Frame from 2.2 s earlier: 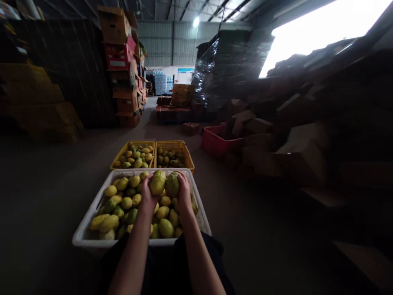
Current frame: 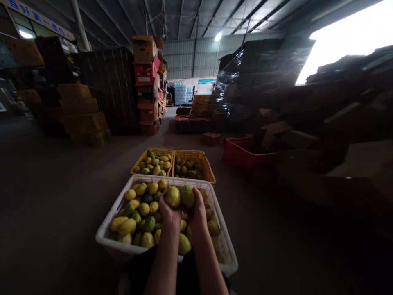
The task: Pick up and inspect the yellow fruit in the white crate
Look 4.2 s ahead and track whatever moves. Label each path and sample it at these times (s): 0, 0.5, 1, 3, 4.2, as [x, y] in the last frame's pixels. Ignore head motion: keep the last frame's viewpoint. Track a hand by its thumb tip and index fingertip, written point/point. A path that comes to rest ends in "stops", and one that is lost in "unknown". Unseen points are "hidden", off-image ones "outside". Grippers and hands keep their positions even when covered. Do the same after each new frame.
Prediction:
yellow-green oval fruit: [173, 197] [174, 196] [176, 196] [179, 191] [177, 191]
wrinkled green fruit: [188, 197] [193, 194] [194, 201] [197, 198] [198, 197]
right hand: [193, 188]/[190, 190] [198, 187]/[195, 187] [200, 189]/[197, 190] [205, 189]/[199, 185] [211, 192]/[203, 180]

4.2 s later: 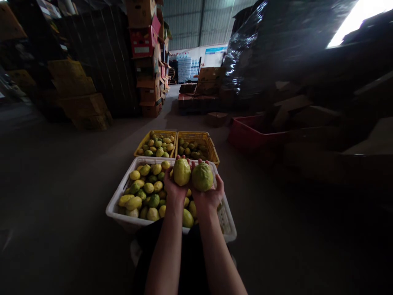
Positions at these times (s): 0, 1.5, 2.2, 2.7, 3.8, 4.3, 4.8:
left hand: [173, 165]/[178, 154] [173, 168]/[177, 161] [174, 166]/[177, 162] [176, 166]/[181, 164] [168, 170]/[177, 171] [169, 174]/[175, 168] [178, 171]/[182, 170]
right hand: [216, 173]/[208, 161] [208, 175]/[206, 170] stops

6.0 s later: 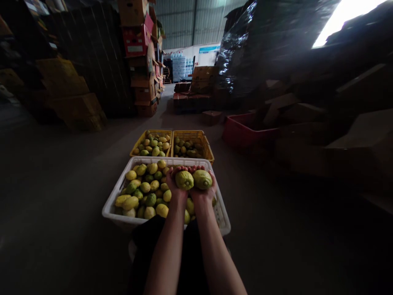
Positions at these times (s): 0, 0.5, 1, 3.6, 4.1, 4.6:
yellow-green oval fruit: [184, 179] [180, 176] [176, 166] [169, 176] [165, 160] [162, 146]
wrinkled green fruit: [203, 179] [198, 176] [191, 167] [213, 174] [244, 180] [241, 180]
left hand: [171, 165]/[178, 170] [172, 171]/[177, 166] [169, 164]/[174, 162] [171, 171]/[173, 177] unknown
right hand: [207, 170]/[205, 169] [205, 167]/[199, 168] [195, 167]/[195, 165] [217, 172]/[213, 170] [248, 180]/[241, 178] [243, 180]/[237, 178]

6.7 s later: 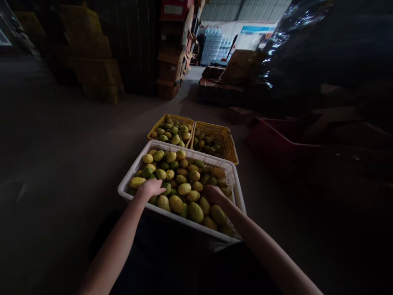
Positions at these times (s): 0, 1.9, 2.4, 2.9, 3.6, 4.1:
large round yellow-green fruit: hidden [262, 170] [252, 174] [256, 172] [242, 167] [222, 164]
left hand: [164, 189]/[162, 186] [199, 196]/[196, 194] unknown

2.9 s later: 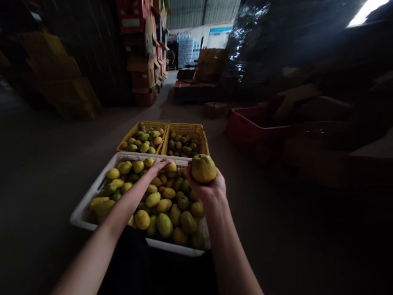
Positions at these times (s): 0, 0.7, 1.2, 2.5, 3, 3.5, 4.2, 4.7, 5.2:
large round yellow-green fruit: [203, 169] [185, 167] [172, 166] [180, 167] [183, 165] [183, 166] [167, 164] [167, 169] [171, 169]
small yellow fruit: [170, 166] [159, 166] [153, 162] hidden [164, 170] [164, 164] [146, 165] [141, 168] [142, 168]
left hand: [169, 155]/[169, 161] [147, 159]/[165, 154] [140, 158]/[149, 146] unknown
right hand: [208, 164]/[203, 157] [190, 165]/[185, 157] [175, 163]/[171, 155] [188, 165]/[181, 157] [194, 161]/[189, 157] [196, 161]/[188, 158] [178, 155]/[173, 149] [178, 161]/[173, 154] [181, 165]/[177, 157]

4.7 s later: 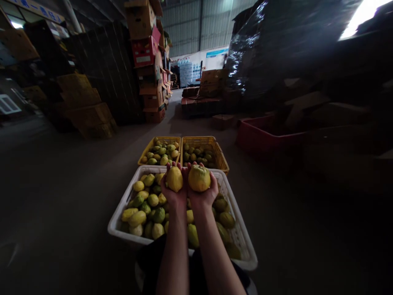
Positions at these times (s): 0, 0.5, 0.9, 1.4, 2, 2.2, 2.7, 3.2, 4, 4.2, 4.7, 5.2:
large round yellow-green fruit: [199, 179] [201, 179] [198, 179] [198, 177] [181, 172] [177, 175] [166, 181] [160, 181] [171, 183] [170, 180] [176, 178] hidden
small yellow fruit: [174, 179] [175, 179] [173, 178] [177, 179] [163, 180] [170, 177] [202, 177] [188, 178] [183, 174] [186, 170] [179, 173] [173, 176]
left hand: [166, 173]/[169, 161] [166, 173]/[168, 161] [165, 173]/[167, 161] [166, 174]/[172, 162] [158, 176]/[170, 164] [164, 174]/[170, 165] [155, 175]/[158, 166] [153, 178]/[153, 170] [161, 176]/[168, 165] [168, 174]/[173, 163] [166, 176]/[179, 163] [164, 172]/[166, 162]
right hand: [210, 172]/[203, 166] [210, 175]/[205, 168] [207, 175]/[202, 167] [206, 168]/[199, 166] [157, 187]/[162, 171] [165, 181]/[170, 166] [207, 168]/[202, 163] [194, 168]/[188, 170] [185, 167]/[182, 165] [174, 175]/[174, 167] [167, 185]/[176, 171] [211, 163]/[203, 159]

